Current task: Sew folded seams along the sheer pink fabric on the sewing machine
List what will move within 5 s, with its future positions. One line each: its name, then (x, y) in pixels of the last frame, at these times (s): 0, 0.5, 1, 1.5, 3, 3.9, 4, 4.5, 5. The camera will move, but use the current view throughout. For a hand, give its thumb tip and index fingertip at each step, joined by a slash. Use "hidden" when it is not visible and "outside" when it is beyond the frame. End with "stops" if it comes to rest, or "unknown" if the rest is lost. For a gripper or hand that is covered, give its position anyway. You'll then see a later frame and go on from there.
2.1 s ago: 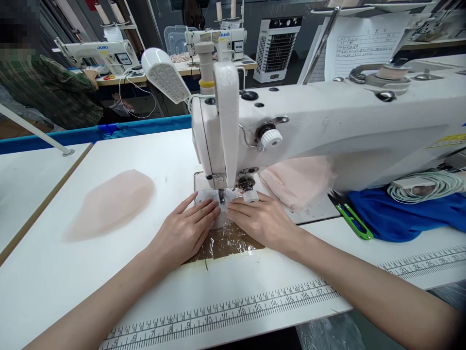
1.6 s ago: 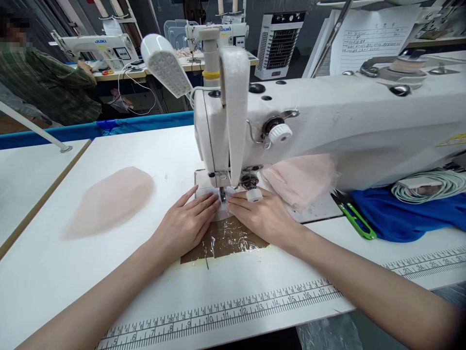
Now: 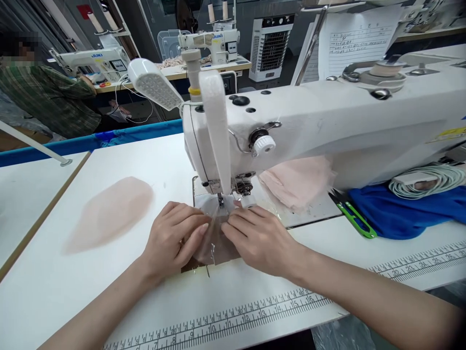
sheer pink fabric piece: (216, 231) (226, 234) (228, 234) (227, 234) (224, 227) (225, 221) (225, 221) (224, 214) (222, 208)
left hand: (203, 223)/(214, 220) (217, 229)/(226, 215) (219, 231)/(226, 213) (219, 233)/(226, 213) (215, 236)/(223, 221) (216, 234)/(224, 219) (215, 233)/(224, 218) (217, 236)/(226, 220) (220, 237)/(222, 220)
right hand: (231, 229)/(222, 232) (243, 221)/(235, 220) (232, 218)/(230, 213) (231, 219)/(230, 212) (236, 231)/(229, 232) (237, 223)/(229, 222) (236, 224)/(228, 221) (235, 224)/(228, 222) (238, 227)/(228, 220)

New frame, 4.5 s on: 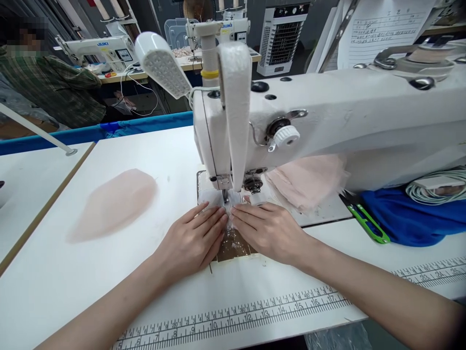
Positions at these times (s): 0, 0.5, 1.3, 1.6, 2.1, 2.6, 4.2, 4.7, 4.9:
sheer pink fabric piece: (229, 210) (227, 204) (222, 192) (220, 190) (195, 201) (189, 238) hidden hidden hidden
left hand: (221, 232)/(231, 217) (224, 234)/(226, 216) (223, 222)/(222, 201) (222, 217)/(221, 196) (219, 230)/(221, 221) (197, 216)/(194, 222) unknown
right hand: (240, 222)/(233, 219) (244, 225)/(232, 217) (245, 212)/(231, 205) (246, 210)/(233, 203) (248, 205)/(236, 201) (243, 210)/(233, 204) unknown

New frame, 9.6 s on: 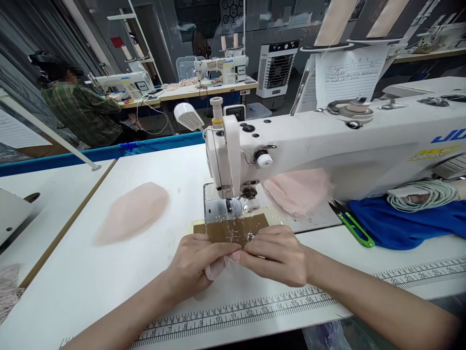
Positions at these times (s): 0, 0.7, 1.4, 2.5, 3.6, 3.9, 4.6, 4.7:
sheer pink fabric piece: (218, 265) (222, 271) (225, 257) (229, 248) (221, 252) (226, 236) (226, 222) (227, 222)
left hand: (225, 251)/(239, 248) (226, 253)/(239, 247) (223, 237)/(228, 219) (229, 230)/(238, 216) (230, 225)/(237, 213) (231, 244)/(234, 230) (230, 223)/(231, 224) (229, 222)/(228, 231)
right hand: (244, 254)/(244, 263) (245, 261)/(248, 274) (237, 225)/(235, 230) (246, 225)/(237, 217) (245, 221)/(238, 214) (245, 226)/(234, 226) (241, 214)/(237, 214) (242, 214)/(238, 215)

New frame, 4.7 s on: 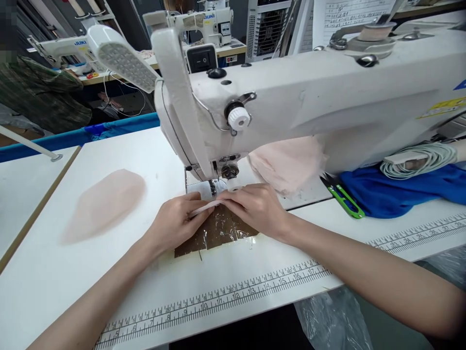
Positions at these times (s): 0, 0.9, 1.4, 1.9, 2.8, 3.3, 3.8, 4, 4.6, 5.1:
sheer pink fabric piece: (208, 206) (212, 212) (209, 204) (210, 208) (208, 205) (209, 204) (206, 227) (206, 223) (214, 208) (215, 205)
left hand: (210, 207)/(212, 215) (209, 225)/(220, 212) (206, 208)/(217, 196) (204, 218)/(218, 205) (202, 212)/(216, 200) (206, 212)/(215, 198) (201, 213)/(202, 205) (193, 211)/(208, 195) (195, 217)/(215, 202) (207, 221)/(217, 203)
right hand: (223, 197)/(220, 198) (233, 210)/(230, 221) (225, 198)/(222, 202) (225, 201)/(218, 205) (226, 196)/(219, 201) (227, 195)/(221, 200) (221, 211)/(210, 213) (222, 213)/(214, 216) (218, 212)/(220, 201) (218, 205)/(219, 193)

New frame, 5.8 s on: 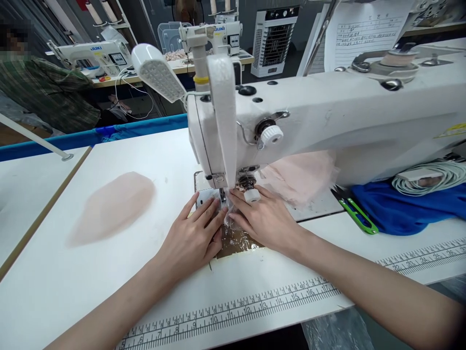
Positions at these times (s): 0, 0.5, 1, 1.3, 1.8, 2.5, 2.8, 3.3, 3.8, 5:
sheer pink fabric piece: (226, 213) (226, 209) (227, 208) (227, 206) (226, 202) (221, 195) (219, 193) (216, 191) (224, 245) (122, 316)
left hand: (219, 229)/(229, 210) (217, 228)/(226, 208) (216, 228)/(227, 210) (217, 227)/(227, 209) (218, 226)/(228, 210) (215, 216)/(223, 199) (216, 215)/(220, 195) (213, 213)/(217, 193) (206, 230)/(207, 238) unknown
right hand: (232, 215)/(231, 202) (236, 216)/(230, 220) (238, 216)/(231, 222) (238, 214)/(231, 219) (238, 213)/(229, 215) (230, 215)/(226, 207) (229, 212)/(226, 202) (239, 206)/(231, 199) (244, 257)/(228, 234) (124, 269)/(121, 279)

